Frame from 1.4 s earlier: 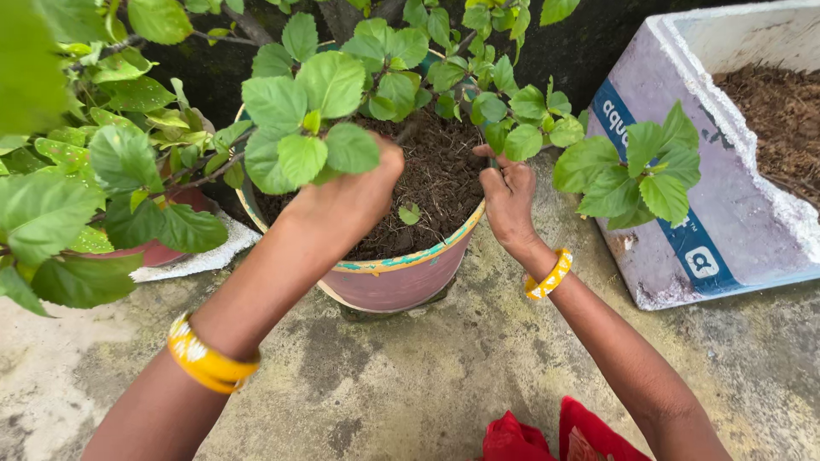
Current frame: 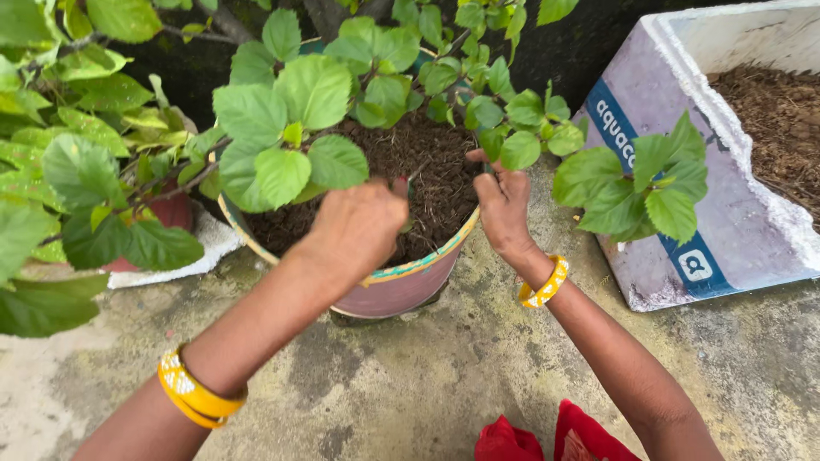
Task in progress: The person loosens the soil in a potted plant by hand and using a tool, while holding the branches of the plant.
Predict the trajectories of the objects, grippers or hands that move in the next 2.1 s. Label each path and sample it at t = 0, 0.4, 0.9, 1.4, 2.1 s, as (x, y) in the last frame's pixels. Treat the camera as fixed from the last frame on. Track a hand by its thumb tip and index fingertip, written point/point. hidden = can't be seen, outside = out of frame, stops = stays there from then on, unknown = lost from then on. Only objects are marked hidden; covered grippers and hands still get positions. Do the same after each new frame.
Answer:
thin metal digging tool: (414, 175) (399, 149) (404, 166) (393, 144) hidden
left hand: (377, 222)/(386, 196) (371, 175)/(375, 156) (358, 216)/(364, 204) (367, 187)/(371, 171) (402, 161)/(408, 159)

